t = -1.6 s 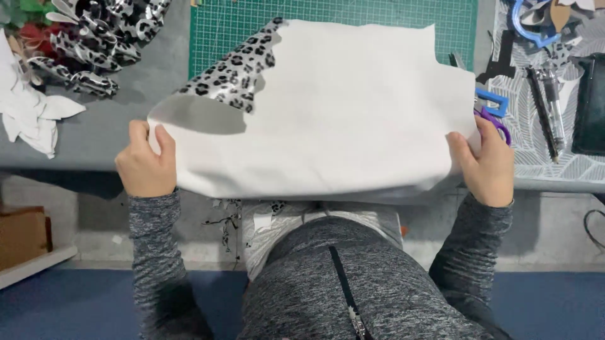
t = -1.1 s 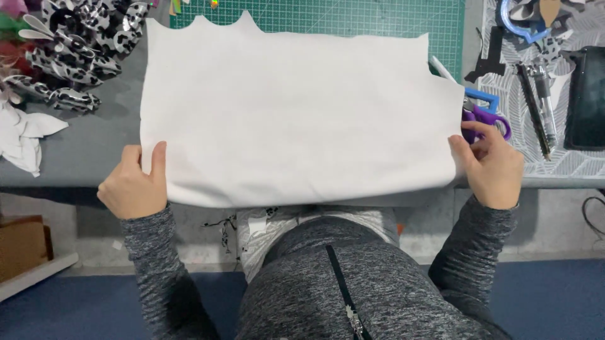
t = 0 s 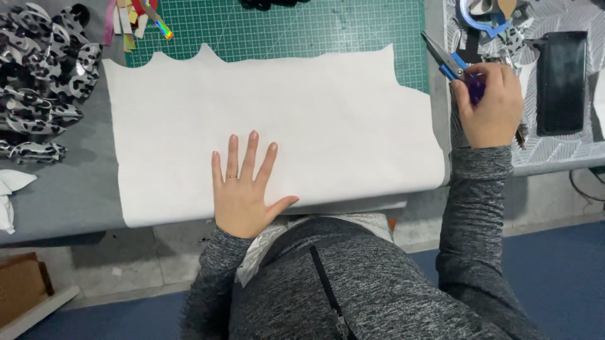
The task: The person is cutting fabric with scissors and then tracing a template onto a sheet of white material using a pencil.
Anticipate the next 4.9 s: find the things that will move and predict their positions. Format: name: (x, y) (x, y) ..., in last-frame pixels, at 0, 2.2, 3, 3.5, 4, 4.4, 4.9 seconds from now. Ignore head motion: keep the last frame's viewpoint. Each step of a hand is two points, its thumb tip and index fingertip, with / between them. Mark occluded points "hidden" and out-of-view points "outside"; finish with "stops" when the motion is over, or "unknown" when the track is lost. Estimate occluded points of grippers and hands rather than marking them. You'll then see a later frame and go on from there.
purple-handled scissors: (465, 77) (468, 91) stops
tan cardboard template: hidden hidden hidden hidden hidden (351, 75) (363, 83)
left hand: (298, 198)/(274, 144) (315, 52)/(310, 55) (317, 53)/(311, 57) (318, 53)/(312, 57) (327, 51)/(303, 5) (342, 66)/(342, 66) (349, 75)/(345, 89)
right hand: (460, 91)/(473, 82) outside outside unknown

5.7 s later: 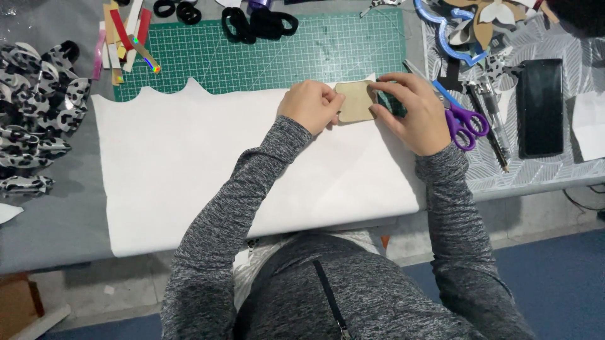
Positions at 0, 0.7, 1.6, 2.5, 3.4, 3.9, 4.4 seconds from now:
black pencil: (490, 129) (490, 129) (490, 129) (480, 120) (437, 88) stops
left hand: (341, 95)/(338, 108) (341, 98)/(329, 114) (349, 110)/(359, 96) (348, 116)/(359, 102) (359, 120)/(366, 107) stops
right hand: (374, 107)/(377, 85) (374, 111)/(376, 83) (373, 112)/(375, 86) (500, 149)/(507, 151) (394, 104)/(411, 95) stops

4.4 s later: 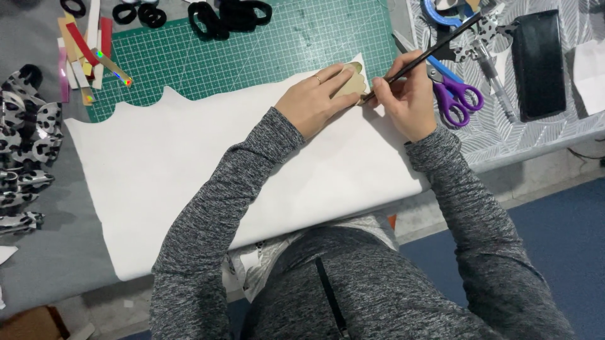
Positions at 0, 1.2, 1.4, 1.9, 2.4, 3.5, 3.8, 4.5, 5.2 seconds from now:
black pencil: (421, 59) (429, 51) (432, 50) (433, 50) (430, 50) (434, 49) (447, 47) (439, 51) (438, 53)
right hand: (376, 81)/(395, 72) (387, 71)/(404, 63) (387, 69)/(405, 62) (387, 66)/(405, 60) (384, 67)/(402, 60) (386, 63)/(403, 57) (396, 58)/(411, 51) (380, 62)/(396, 58) (378, 64)/(395, 61)

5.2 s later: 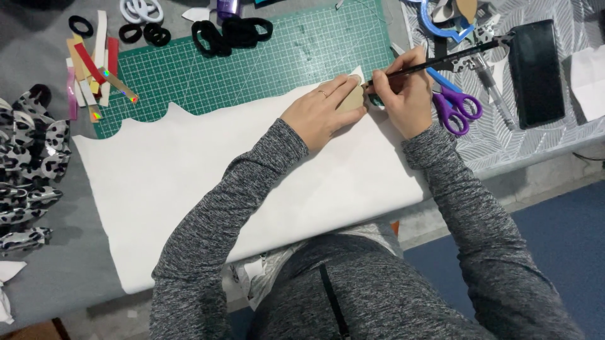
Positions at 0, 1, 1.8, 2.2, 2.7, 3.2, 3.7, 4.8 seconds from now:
black pencil: (435, 62) (434, 63) (446, 61) (444, 35) (432, 42) (432, 45) (431, 48) (422, 51)
right hand: (376, 73)/(393, 69) (378, 76)/(396, 74) (383, 68)/(401, 66) (386, 56)/(401, 47) (374, 69)/(390, 63) (376, 67)/(392, 63) (374, 64)/(391, 61) (362, 68)/(380, 61)

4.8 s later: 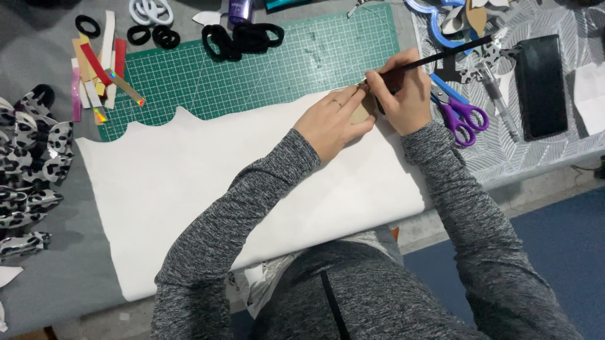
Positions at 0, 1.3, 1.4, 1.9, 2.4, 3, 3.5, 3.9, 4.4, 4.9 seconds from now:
black pencil: (430, 59) (447, 59) (446, 63) (429, 54) (418, 73) (404, 70) (393, 69) stops
left hand: (350, 128)/(368, 117) (351, 129)/(367, 117) (351, 130)/(366, 118) (353, 132)/(364, 120) (359, 135)/(364, 127) (357, 136)/(368, 126) (356, 136)/(366, 128) (356, 139)/(367, 127) (370, 163)/(367, 127) (370, 167)/(367, 126)
right hand: (369, 74)/(387, 68) (382, 74)/(400, 70) (385, 65)/(403, 62) (380, 69)/(396, 63) (369, 77)/(386, 71) (353, 82)/(371, 74) (347, 84)/(364, 75) (341, 85)/(359, 73) (337, 86)/(356, 74) (340, 90)/(356, 79)

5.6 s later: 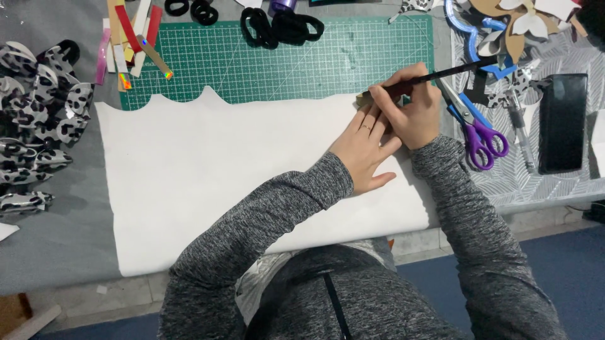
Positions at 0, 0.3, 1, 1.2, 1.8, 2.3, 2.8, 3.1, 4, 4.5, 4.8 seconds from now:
black pencil: (428, 77) (457, 71) (426, 77) (426, 77) (425, 78) (428, 79) (422, 81) (421, 80) (476, 69) (442, 104) (437, 107)
left hand: (392, 174)/(394, 132) (393, 173)/(390, 133) (396, 168)/(384, 124) (397, 170)/(384, 123) (398, 171)/(385, 124) (397, 170)/(385, 121) (395, 166)/(382, 118) (395, 167)/(383, 120) (384, 137)/(375, 118) (373, 108)/(381, 103) (372, 108)/(381, 101)
right hand: (373, 89)/(394, 79) (399, 79)/(418, 71) (376, 86)/(394, 81) (375, 87)/(392, 82) (371, 93)/(389, 86) (376, 88)/(394, 82) (370, 95)/(387, 87) (369, 96)/(386, 89) (419, 71)/(438, 69) (385, 104)/(402, 100) (382, 105)/(397, 102)

